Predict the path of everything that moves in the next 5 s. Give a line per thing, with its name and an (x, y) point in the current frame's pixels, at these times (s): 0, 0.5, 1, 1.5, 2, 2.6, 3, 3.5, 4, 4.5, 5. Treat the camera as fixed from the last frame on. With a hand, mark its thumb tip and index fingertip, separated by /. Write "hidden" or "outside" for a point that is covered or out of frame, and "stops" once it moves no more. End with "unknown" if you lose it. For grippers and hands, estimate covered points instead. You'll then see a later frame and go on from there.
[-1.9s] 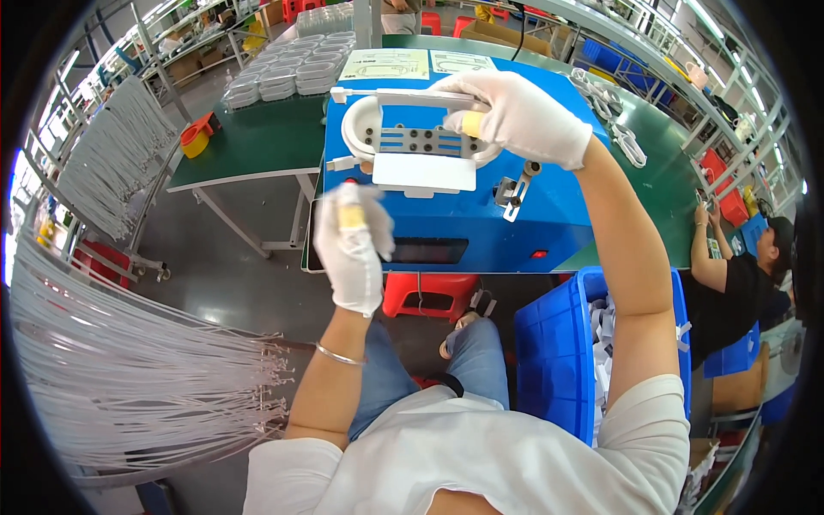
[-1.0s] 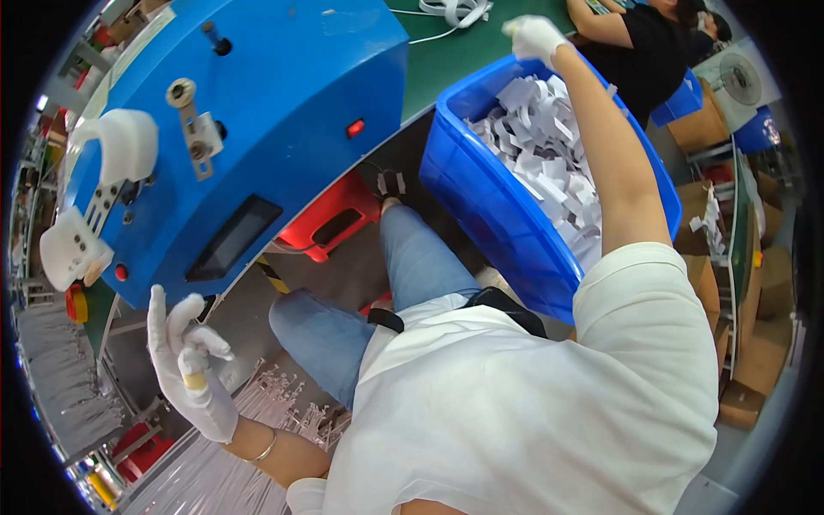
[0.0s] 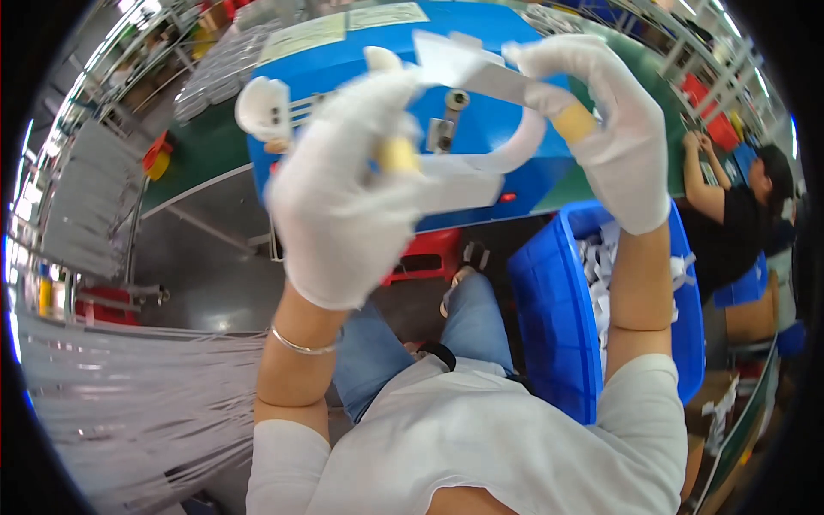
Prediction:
white cardboard cable holder: (466, 122) (336, 86) (341, 97) (371, 79) (321, 94) stops
white cable: hidden hidden hidden hidden (48, 301) (228, 271) (323, 271) (402, 183) (449, 135) (529, 265) (553, 278)
left hand: (386, 130)/(403, 81) (245, 79)/(235, 70) (235, 109)/(247, 104) (327, 150)/(336, 150) (69, 292)/(63, 304) (399, 324)/(387, 281) (141, 337)/(170, 335) (278, 180)/(296, 181) (265, 129)/(268, 131) (269, 151)/(234, 132) (323, 292)/(331, 273)
right hand: (534, 101)/(526, 64) (391, 39)/(382, 25) (388, 66)/(382, 54) (380, 31)/(381, 17) (385, 130)/(351, 103) (319, 270)/(322, 264) (622, 183)/(597, 167) (526, 209)/(518, 215) (528, 146)/(518, 156) (558, 76)/(550, 78) (601, 113)/(599, 126)

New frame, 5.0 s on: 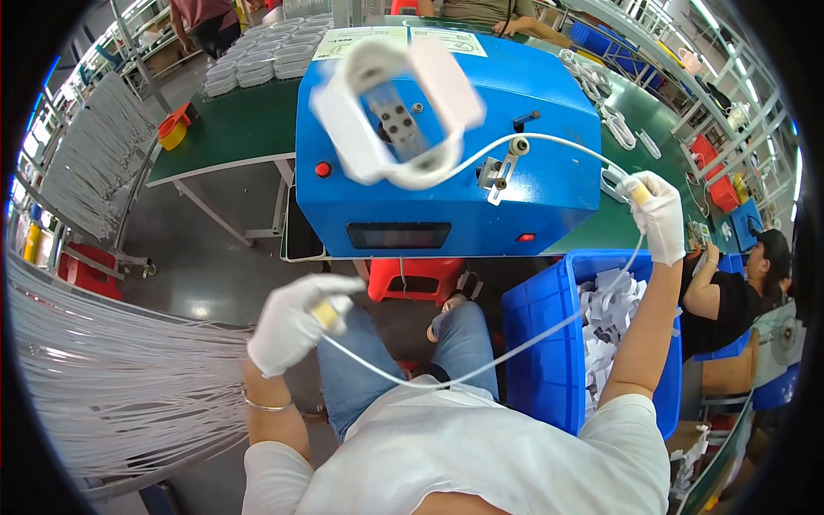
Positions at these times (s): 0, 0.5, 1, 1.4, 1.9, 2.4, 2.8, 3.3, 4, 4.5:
white cable: (566, 319) (555, 290) (564, 156) (544, 147) (468, 118) (319, 110) (388, 79) (388, 75) (392, 73) (326, 105)
left hand: (346, 303)/(356, 284) (430, 359)/(434, 347) (420, 356)/(426, 345) (474, 341)/(487, 323) (384, 63)/(413, 59) (325, 68)/(343, 60) (372, 81)/(373, 63) (370, 78)/(385, 39) (374, 77)/(372, 57) (303, 153)/(307, 121)
right hand: (627, 176)/(622, 187) (604, 193)/(599, 200) (594, 184)/(589, 197) (585, 182)/(579, 194) (549, 58)/(551, 52) (446, 59)/(434, 44) (437, 85)/(428, 67) (416, 70)/(401, 60) (383, 65)/(398, 75) (418, 96)/(407, 70)

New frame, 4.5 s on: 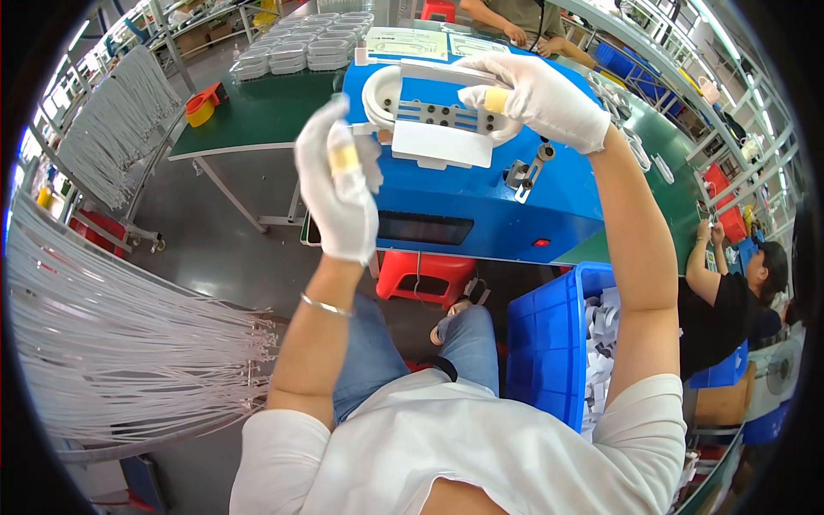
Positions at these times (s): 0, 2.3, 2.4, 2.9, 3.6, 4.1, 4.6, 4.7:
white cardboard cable holder: (443, 113) (628, 197) stops
white cable: (371, 97) (631, 203) stops
bunch of white cardboard holders: hidden (639, 309) (661, 312) (644, 314) hidden hidden hidden hidden
red plastic stool: hidden hidden hidden hidden (338, 458) (351, 415) (384, 461) (394, 472)
left hand: (354, 135)/(358, 107) (419, 262)/(412, 248) (393, 257)/(388, 247) (413, 281)/(413, 269) (336, 420)/(337, 418) (368, 393)/(359, 407) (364, 482)/(354, 479) (371, 497)/(358, 493)
right hand: (462, 98)/(451, 74) (627, 318)/(625, 320) (665, 324)/(667, 324) (640, 331)/(639, 329) (499, 338)/(497, 321) (449, 296)/(445, 285) (480, 345)/(483, 349) (474, 334)/(478, 336)

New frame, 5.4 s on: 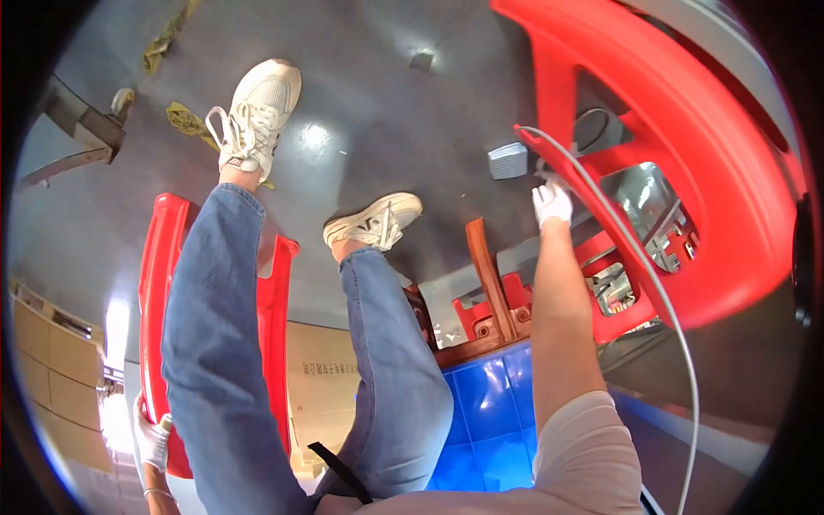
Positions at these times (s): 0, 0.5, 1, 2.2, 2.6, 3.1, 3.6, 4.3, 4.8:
white cardboard cable holder: (551, 173) outside hidden hidden hidden hidden hidden hidden hidden
left hand: (170, 410)/(142, 389) outside unknown
right hand: (565, 183)/(559, 177) (556, 506)/(568, 502) unknown

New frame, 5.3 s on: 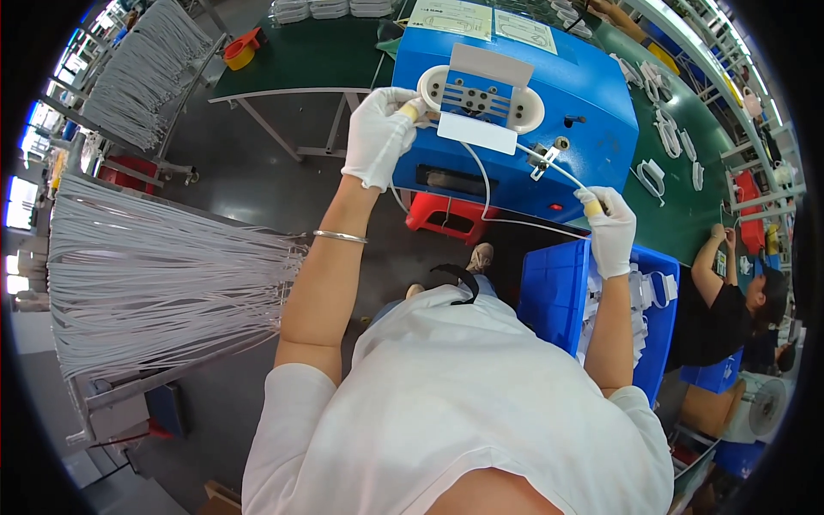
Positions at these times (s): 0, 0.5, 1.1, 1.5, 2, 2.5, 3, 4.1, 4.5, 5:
white cable: (547, 164) (550, 249) (536, 250) (551, 252) (588, 257) (564, 152) (559, 145) (521, 105) (420, 89) (477, 67)
left hand: (420, 101)/(420, 101) (422, 105)/(417, 100) (348, 201)/(357, 192) (397, 234)/(405, 231) (462, 256)/(467, 260) (477, 281)/(478, 277) (496, 262)/(502, 250) (503, 39)/(518, 50) (420, 61)/(429, 60) (463, 73)/(465, 64)
right hand: (585, 193)/(581, 195) (621, 163)/(617, 163) (617, 152)/(612, 156) (623, 172)/(619, 179) (617, 183)/(612, 191) (587, 162)/(580, 175) (585, 164)/(576, 172) (533, 30)/(527, 24) (520, 98)/(507, 73) (504, 67)/(500, 62)

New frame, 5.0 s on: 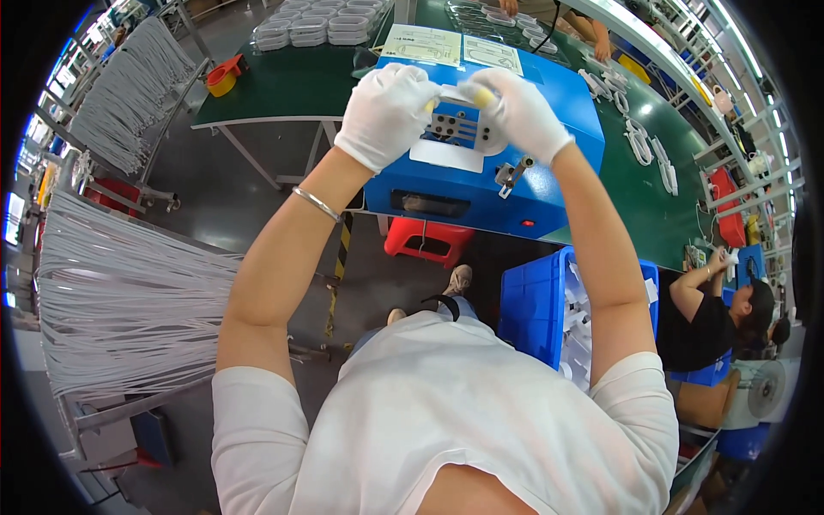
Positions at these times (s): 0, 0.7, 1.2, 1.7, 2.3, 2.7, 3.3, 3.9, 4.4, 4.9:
white cardboard cable holder: (452, 127) (453, 128) (453, 129) (451, 135) (450, 144) (626, 150) (632, 189) stops
white cable: (448, 93) (449, 93) (445, 99) (401, 119) (384, 126) (644, 189) (621, 190) stops
white cardboard cable holder: hidden hidden hidden hidden hidden hidden (584, 287) (615, 268) (506, 228) (460, 129)
left hand: (433, 100)/(435, 91) (427, 99)/(436, 81) (432, 100)/(433, 89) (394, 145)/(391, 122) (457, 190)/(451, 148) (402, 227)/(397, 171) (432, 238)/(428, 206) (435, 243)/(443, 231) (489, 220)/(488, 170) (418, 99)/(421, 82)
right hand: (473, 93)/(469, 87) (471, 101)/(463, 93) (449, 98)/(461, 102) (474, 124)/(459, 102) (481, 134)/(463, 118) (644, 164)/(636, 163) (586, 292)/(585, 292) (616, 288)/(615, 284) (543, 214)/(535, 216) (504, 137)/(513, 112)

